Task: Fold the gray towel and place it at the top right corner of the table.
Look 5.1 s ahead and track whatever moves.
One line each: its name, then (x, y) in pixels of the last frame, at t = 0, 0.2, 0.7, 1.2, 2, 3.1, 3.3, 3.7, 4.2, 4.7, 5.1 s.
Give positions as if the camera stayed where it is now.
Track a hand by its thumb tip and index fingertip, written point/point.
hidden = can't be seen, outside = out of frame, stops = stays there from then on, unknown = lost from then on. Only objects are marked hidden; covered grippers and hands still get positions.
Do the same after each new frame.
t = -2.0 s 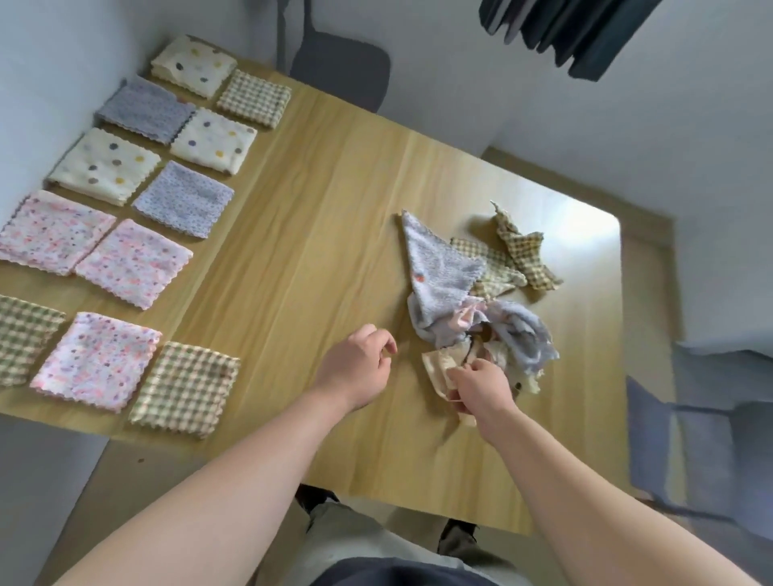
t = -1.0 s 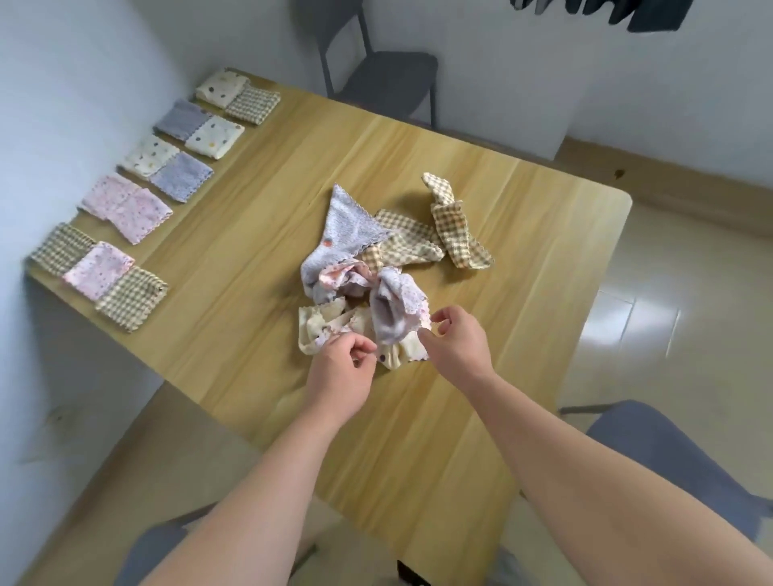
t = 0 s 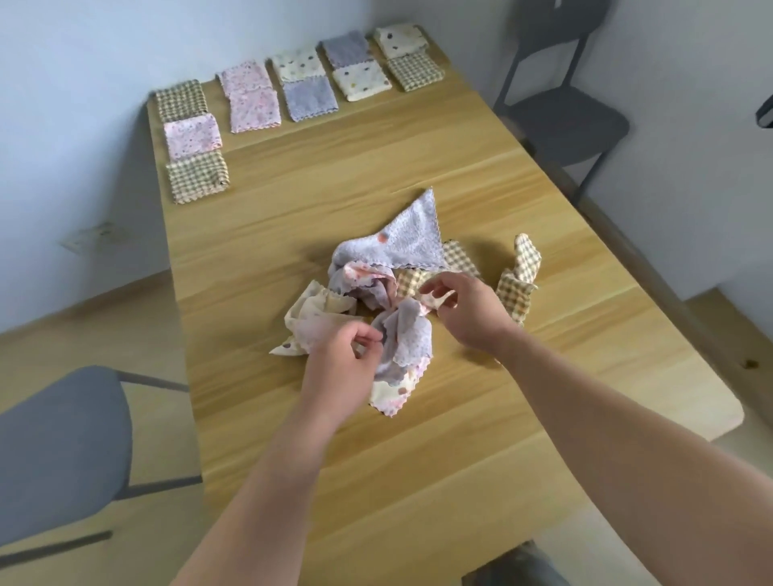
gray speckled towel with strawberry patch: (402, 336) (402, 336) (425, 341) (482, 516) outside (480, 479) (466, 482) (461, 477) (435, 427) stops
left hand: (379, 339)/(383, 336) (381, 331)/(385, 332) (423, 347)/(415, 348) (507, 561)/(532, 541) outside (401, 540)/(406, 540) (411, 543)/(422, 567) (408, 523)/(413, 532) (380, 456)/(382, 449) (382, 468)/(388, 478) (396, 466)/(383, 442)
right hand: (452, 308)/(424, 296) (462, 305)/(436, 292) (486, 382)/(472, 355) (563, 546)/(570, 475) outside (614, 506)/(598, 499) (572, 495)/(567, 491) (536, 489)/(532, 474) (498, 418)/(497, 404) (504, 427)/(502, 419) (493, 427)/(516, 430)

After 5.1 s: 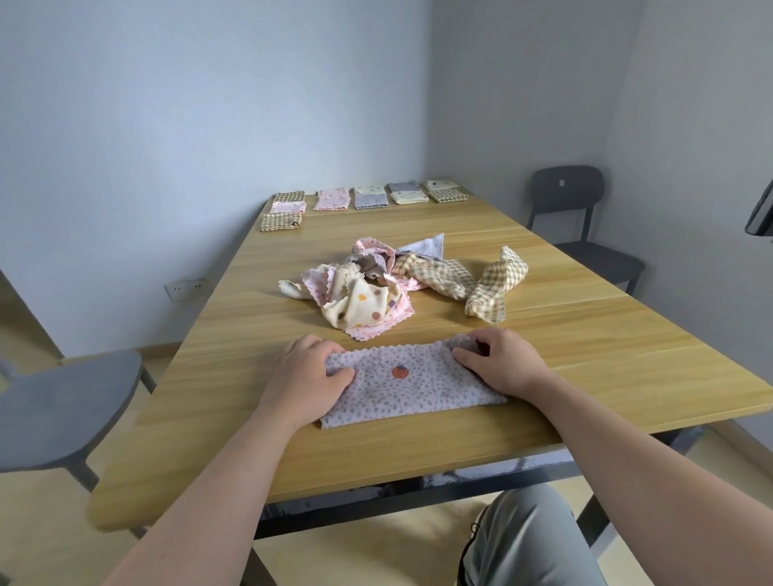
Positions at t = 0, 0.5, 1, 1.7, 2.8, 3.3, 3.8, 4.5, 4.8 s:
gray speckled towel with strawberry patch: (405, 382) (409, 378) (407, 379) (405, 380) (404, 379) (385, 352) (378, 329) (392, 383) (395, 382)
left hand: (350, 363)/(346, 347) (348, 351)/(343, 336) (348, 362)/(347, 348) (342, 362)/(345, 345) (340, 347)/(338, 337) (305, 325)/(308, 307) (299, 335)/(306, 330) (353, 353)/(358, 352) (374, 366)/(362, 339)
right hand: (457, 351)/(484, 364) (462, 344)/(460, 332) (460, 346)/(462, 336) (460, 339)/(465, 346) (461, 334)/(470, 346) (469, 306)/(482, 305) (456, 309)/(459, 314) (434, 350)/(428, 339) (395, 363)/(402, 337)

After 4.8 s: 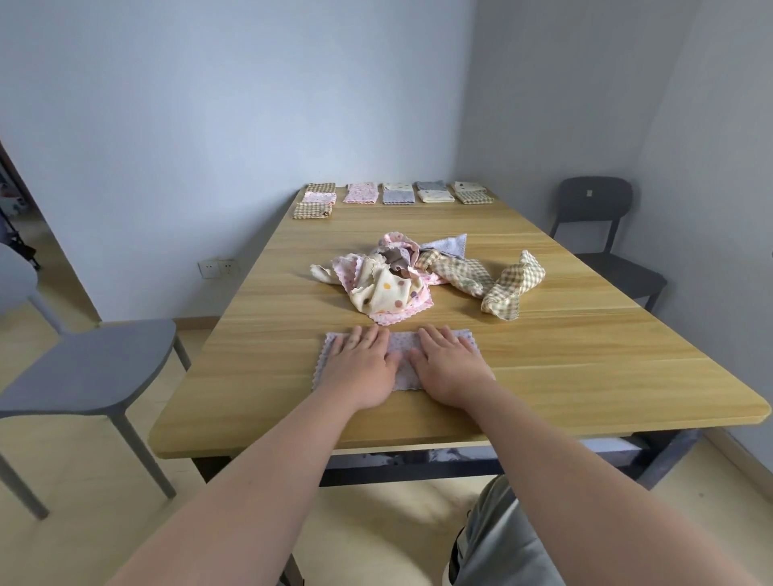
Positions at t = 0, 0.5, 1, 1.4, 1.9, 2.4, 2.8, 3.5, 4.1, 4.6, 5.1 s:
gray speckled towel with strawberry patch: (405, 359) (405, 359) (412, 357) (408, 358) (411, 359) (408, 360) (407, 360) (408, 359) (409, 360) (409, 360) (418, 351)
left hand: (394, 347)/(385, 322) (389, 345)/(371, 317) (446, 381)/(401, 326) (442, 388)/(404, 327) (438, 393)/(404, 329) (440, 398)/(404, 330) (440, 398)/(404, 331) (439, 398)/(403, 331) (439, 397)/(404, 330) (440, 398)/(404, 330) (463, 388)/(401, 319)
right hand: (413, 346)/(421, 325) (461, 342)/(479, 329) (461, 326)/(464, 313) (465, 319)/(488, 321) (446, 336)/(453, 324) (467, 328)/(478, 334) (463, 312)/(467, 334) (461, 312)/(476, 336) (456, 320)/(472, 330) (453, 331)/(471, 339) (468, 302)/(473, 312)

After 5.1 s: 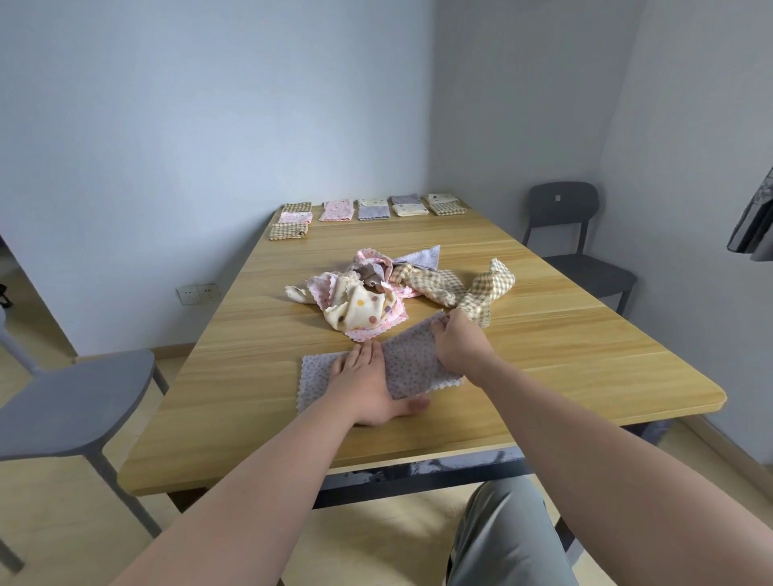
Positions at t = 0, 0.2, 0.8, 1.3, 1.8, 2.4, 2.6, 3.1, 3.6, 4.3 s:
gray speckled towel with strawberry patch: (393, 366) (412, 365) (435, 369) (376, 392) (379, 386) (388, 386) (388, 386) (394, 387) (399, 374) (523, 255)
left hand: (436, 400)/(375, 336) (465, 391)/(395, 338) (463, 395)/(415, 330) (333, 367)/(340, 348) (334, 371)/(344, 348) (362, 353)/(367, 335) (383, 380)/(381, 350) (381, 357)/(377, 340) (385, 348)/(385, 342) (509, 229)/(505, 240)
right hand: (437, 315)/(444, 324) (449, 296)/(459, 311) (450, 295)/(464, 315) (382, 356)/(388, 366) (366, 365)/(369, 376) (387, 347)/(389, 333) (398, 369)/(401, 347) (422, 358)/(431, 357) (420, 343)/(432, 332) (543, 217)/(543, 230)

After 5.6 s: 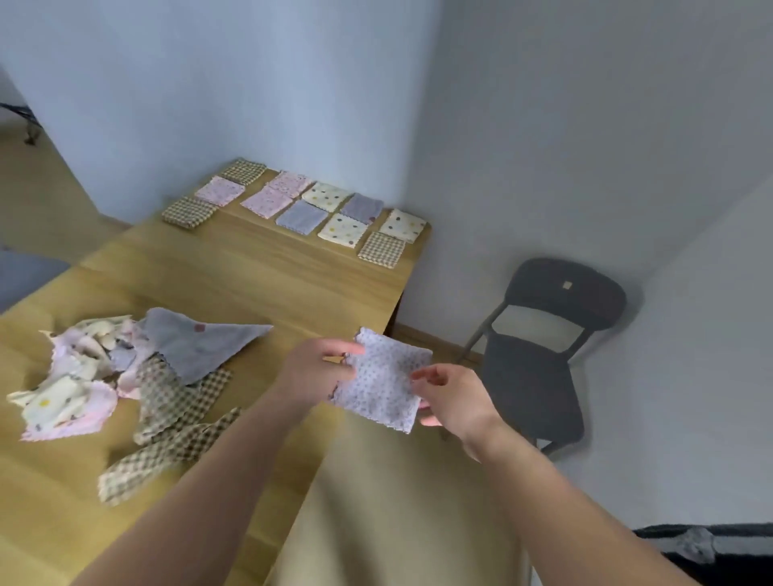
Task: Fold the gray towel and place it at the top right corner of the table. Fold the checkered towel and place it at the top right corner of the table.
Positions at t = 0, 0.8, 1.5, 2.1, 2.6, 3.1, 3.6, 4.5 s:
gray speckled towel with strawberry patch: (382, 379) (372, 272) (366, 281) stops
tan checkered towel: (163, 455) (163, 455) (163, 455) (163, 455) (163, 455) (163, 455) (186, 447) outside
left hand: (353, 372)/(368, 346) (348, 264)/(363, 255) (330, 272)/(341, 268) (272, 426)/(285, 418) (145, 521)/(161, 515) outside (132, 464)/(134, 451) outside
right hand: (417, 381)/(411, 377) (388, 272)/(384, 272) (381, 279)/(376, 277) (338, 392)/(328, 395) (227, 515)/(215, 514) outside (146, 550)/(141, 540) outside

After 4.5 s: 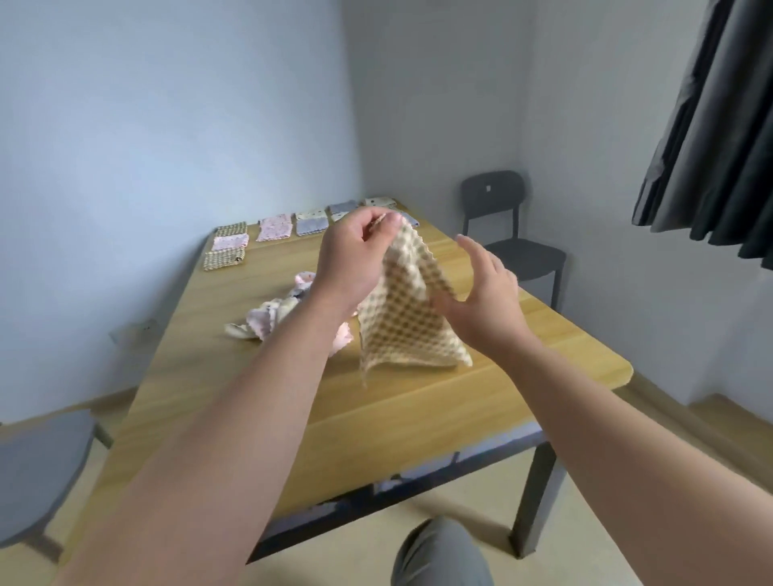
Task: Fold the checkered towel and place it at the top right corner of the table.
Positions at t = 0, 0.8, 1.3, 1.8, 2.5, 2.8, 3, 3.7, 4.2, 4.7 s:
tan checkered towel: (407, 308) (289, 368) (318, 415) (336, 390) (338, 395) (339, 398) (338, 400) (337, 399) (337, 399) (345, 393)
left hand: (393, 212)/(401, 222) (208, 241)/(231, 247) (237, 329)/(242, 332) (264, 359)/(265, 362) (284, 425)/(283, 435) (284, 430)/(281, 439) (287, 435)/(285, 443) (324, 393)/(312, 368) (357, 390)/(328, 364) (389, 406)/(336, 367)
right hand: (436, 291)/(458, 235) (316, 359)/(326, 355) (352, 336)/(356, 340) (384, 348)/(372, 350) (413, 387)/(396, 385) (413, 390)/(400, 391) (412, 392)/(399, 391) (357, 382)/(361, 359) (394, 368)/(414, 363) (378, 346)/(386, 335)

